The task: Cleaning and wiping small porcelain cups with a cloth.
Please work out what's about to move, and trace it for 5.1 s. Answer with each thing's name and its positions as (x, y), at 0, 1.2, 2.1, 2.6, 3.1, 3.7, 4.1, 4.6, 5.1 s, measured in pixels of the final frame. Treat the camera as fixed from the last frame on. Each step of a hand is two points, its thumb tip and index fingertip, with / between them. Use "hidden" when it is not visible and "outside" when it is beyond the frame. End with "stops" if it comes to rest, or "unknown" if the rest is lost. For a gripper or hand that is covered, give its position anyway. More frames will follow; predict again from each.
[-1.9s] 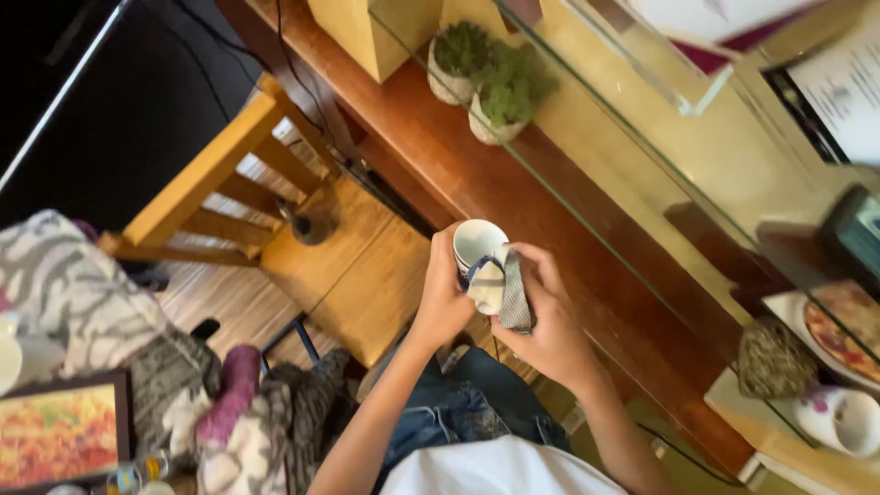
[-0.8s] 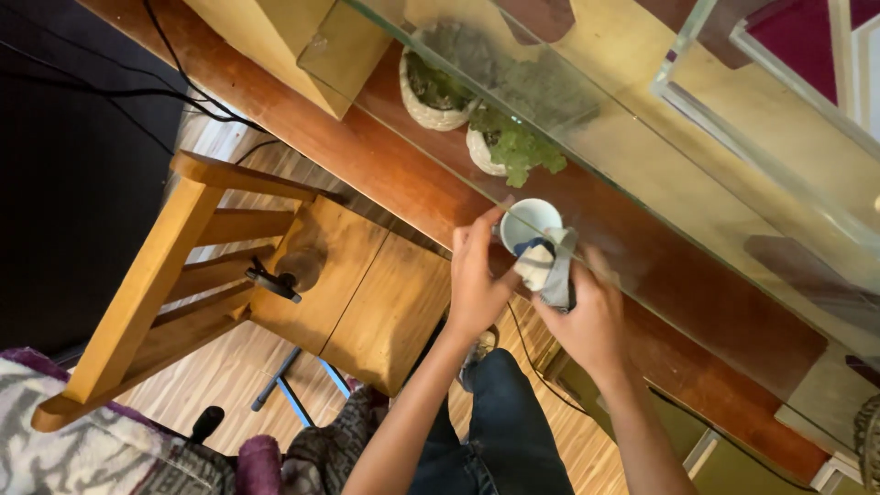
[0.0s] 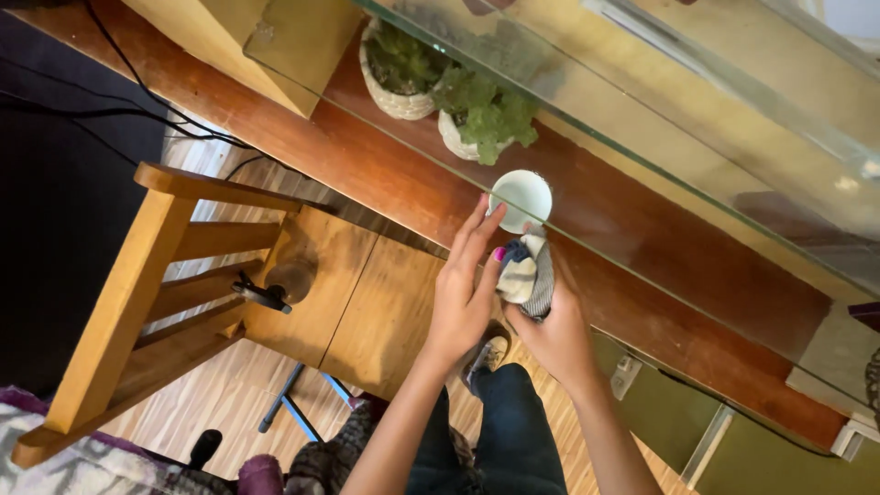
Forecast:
striped grey, cream and blue cloth: (525, 274) (542, 229) (537, 230) (549, 227) (559, 238) (543, 241) (538, 242) (495, 281) (366, 408)
tall white cup with dark pattern: (520, 202) (554, 166) (544, 185) (550, 183) (481, 100) stops
left hand: (497, 253)/(500, 206) (514, 225)/(514, 174) (514, 228)/(511, 190) (533, 234)/(542, 188) (544, 239)/(554, 188) (534, 227)/(534, 197) (536, 231)/(530, 198) (500, 270)/(489, 244) (360, 413)/(343, 396)
right hand: (506, 297)/(529, 242) (522, 249)/(555, 193) (517, 239)/(545, 188) (524, 241)/(554, 182) (537, 243)/(570, 188) (529, 253)/(551, 189) (523, 241)/(543, 182) (487, 299)/(487, 226) (365, 417)/(316, 379)

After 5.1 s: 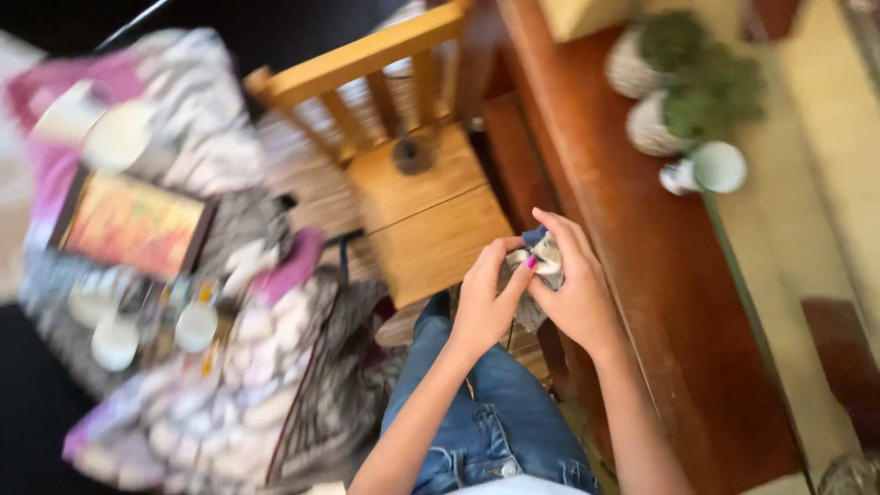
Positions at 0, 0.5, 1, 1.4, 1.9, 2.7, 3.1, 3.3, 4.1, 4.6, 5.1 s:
striped grey, cream and blue cloth: (539, 264) (289, 294) (160, 322) (134, 336) (134, 340) (224, 304) (254, 307) (341, 311) (481, 229) (501, 201) (465, 230)
small cup with gold handle: (197, 327) (197, 327) (197, 327) (197, 327) (197, 327) (262, 303) (331, 303) (386, 301) (482, 236) (486, 227) (470, 245)
left hand: (528, 265)/(522, 244) (265, 307)/(269, 305) (155, 347)/(141, 337) (140, 357)/(111, 343) (115, 363)/(99, 349) (188, 332)/(149, 294) (281, 332)/(249, 285) (348, 333)/(328, 277) (470, 251)/(479, 190) (479, 239)/(481, 173) (460, 259)/(470, 196)
right hand: (529, 270)/(538, 211) (284, 315)/(278, 276) (171, 337)/(150, 310) (149, 348)/(116, 327) (152, 348)/(114, 330) (231, 322)/(210, 279) (282, 320)/(245, 293) (347, 331)/(331, 292) (471, 240)/(473, 200) (490, 187)/(508, 184) (463, 251)/(452, 206)

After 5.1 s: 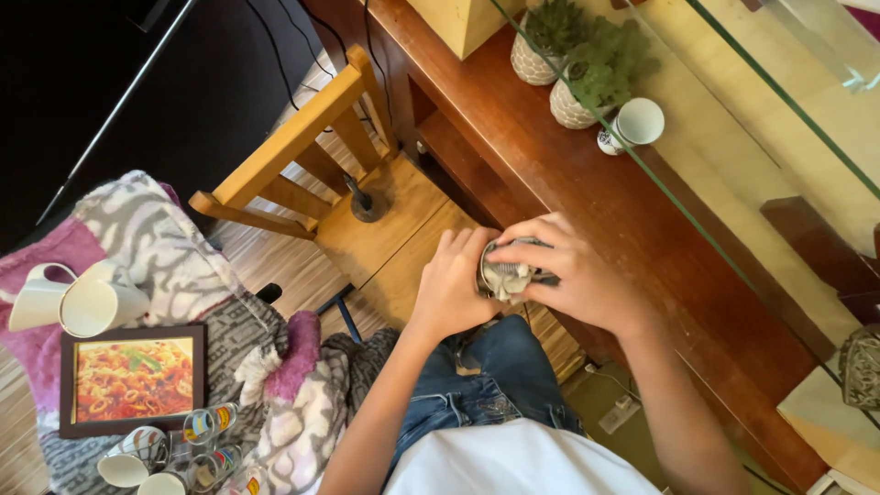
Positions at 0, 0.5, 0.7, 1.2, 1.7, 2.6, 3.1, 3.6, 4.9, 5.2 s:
striped grey, cream and blue cloth: (513, 274) (509, 258) (498, 266) (503, 245) (504, 276) (501, 243) (513, 205) (505, 210) (546, 211) (562, 217)
small cup with gold handle: (498, 271) (489, 264) (478, 266) (482, 255) (475, 272) (464, 259) (485, 271) (474, 256) (507, 254) (508, 263)
left hand: (512, 298)/(499, 237) (508, 289)/(488, 236) (493, 300)/(473, 236) (504, 277)/(475, 226) (503, 302)/(460, 198) (487, 265)/(469, 245) (507, 297)/(489, 245) (497, 285)/(472, 227) (471, 246)/(466, 218) (472, 237)/(512, 235)
right hand: (516, 292)/(494, 257) (500, 252)/(505, 234) (513, 309)/(491, 233) (502, 240)/(512, 234) (511, 297)/(482, 251) (546, 263)/(528, 255) (520, 239)/(525, 191) (507, 244)/(524, 201) (531, 238)/(547, 209) (530, 247)/(564, 201)

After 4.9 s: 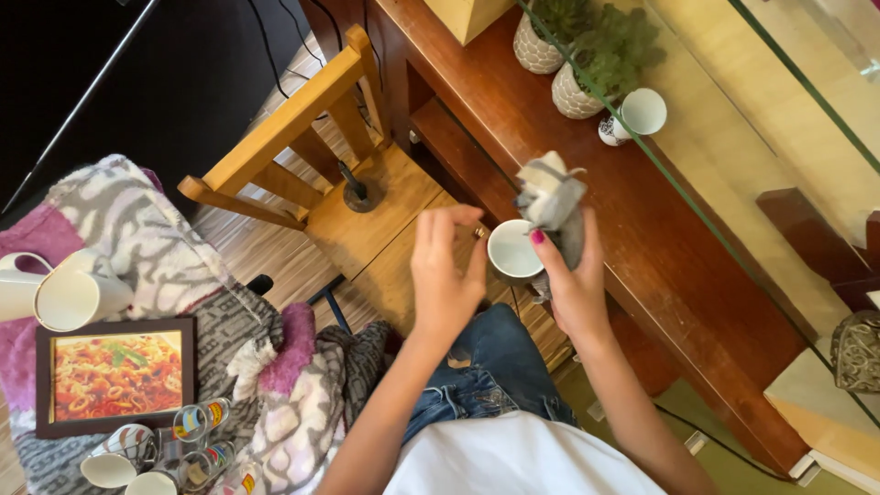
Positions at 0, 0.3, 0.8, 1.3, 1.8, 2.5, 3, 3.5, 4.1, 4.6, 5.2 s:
striped grey, cream and blue cloth: (554, 206) (573, 212) (513, 229) (543, 242) (534, 242) (585, 247) (623, 268) (648, 279) (598, 256) stops
small cup with gold handle: (516, 250) (516, 260) (511, 288) (488, 292) (505, 327) (506, 271) (528, 275) (555, 280) (549, 254) (572, 245) (584, 239)
left hand: (478, 242)/(474, 214) (478, 233)/(518, 231) (496, 289)/(493, 236) (479, 278)/(486, 250) (524, 307)/(527, 273) (524, 252)/(526, 257) (566, 257)/(563, 260) (613, 263)/(592, 249) (588, 228)/(568, 214) (600, 219)/(585, 202) (593, 231)/(590, 207)
right hand: (539, 233)/(554, 204) (540, 243)/(574, 196) (518, 262)/(519, 236) (547, 276)/(555, 226) (525, 273)/(539, 241) (595, 256)/(610, 211) (609, 300)/(621, 254) (615, 306)/(643, 255) (580, 251)/(603, 233) (596, 242)/(614, 229) (587, 266)/(594, 230)

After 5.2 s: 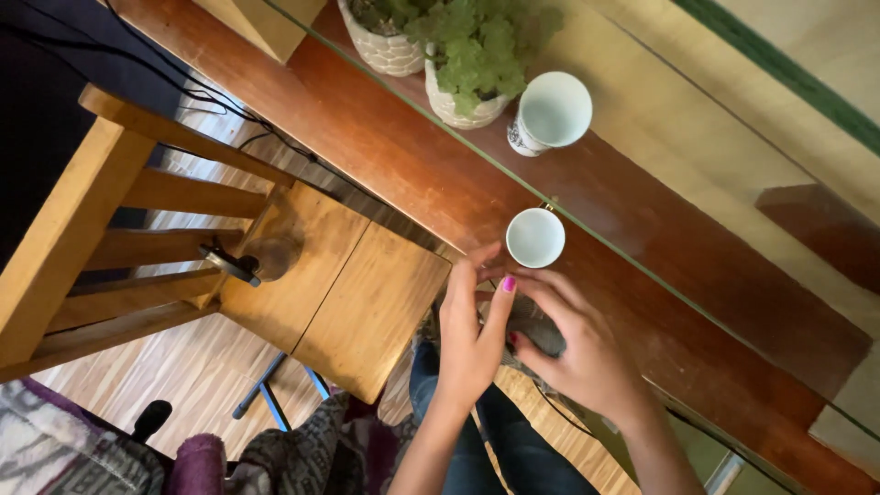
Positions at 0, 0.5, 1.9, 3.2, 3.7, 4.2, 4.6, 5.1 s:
striped grey, cream and blue cloth: (533, 326) (554, 310) (540, 303) outside outside outside outside outside
small cup with gold handle: (533, 239) (552, 217) (565, 158) stops
left hand: (510, 284)/(497, 245) (536, 267)/(535, 214) (552, 279)/(532, 237) outside outside outside outside outside
right hand: (516, 339)/(512, 281) (525, 308)/(539, 238) (524, 312)/(536, 221) outside outside outside outside outside

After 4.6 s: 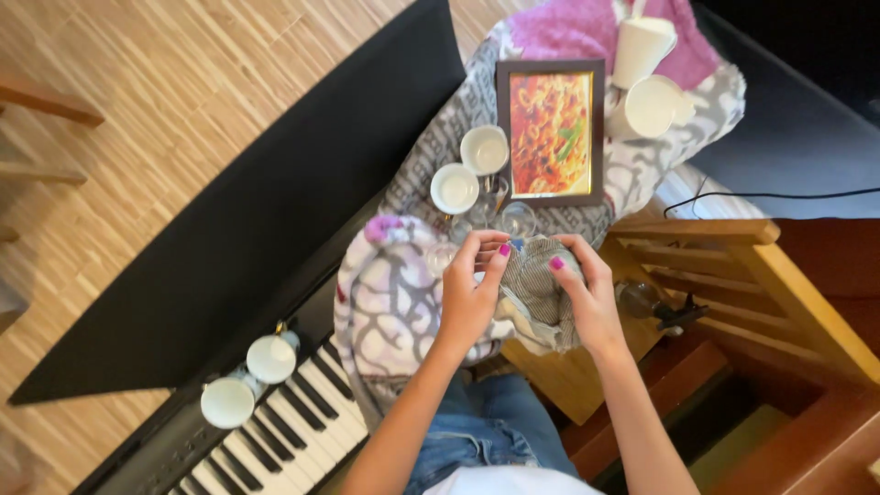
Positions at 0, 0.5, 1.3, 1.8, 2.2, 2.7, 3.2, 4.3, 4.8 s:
striped grey, cream and blue cloth: (538, 293) (519, 240) (515, 186) (523, 240) (544, 300) (650, 392) outside outside outside
white cup with black line pattern: (484, 151) (484, 151) (502, 165) (513, 187) (522, 240) (583, 341) (620, 437) (709, 454) (755, 483)
left hand: (503, 250)/(504, 240) (487, 204)/(482, 181) (491, 176)/(487, 154) (504, 181)/(483, 138) (519, 221)/(526, 201) (628, 351)/(629, 326) (662, 442)/(652, 434) outside/(762, 478) outside
right hand: (554, 262)/(547, 250) (508, 214)/(506, 171) (505, 185)/(510, 161) (523, 221)/(520, 185) (550, 291)/(537, 244) (650, 395)/(692, 357) outside outside outside

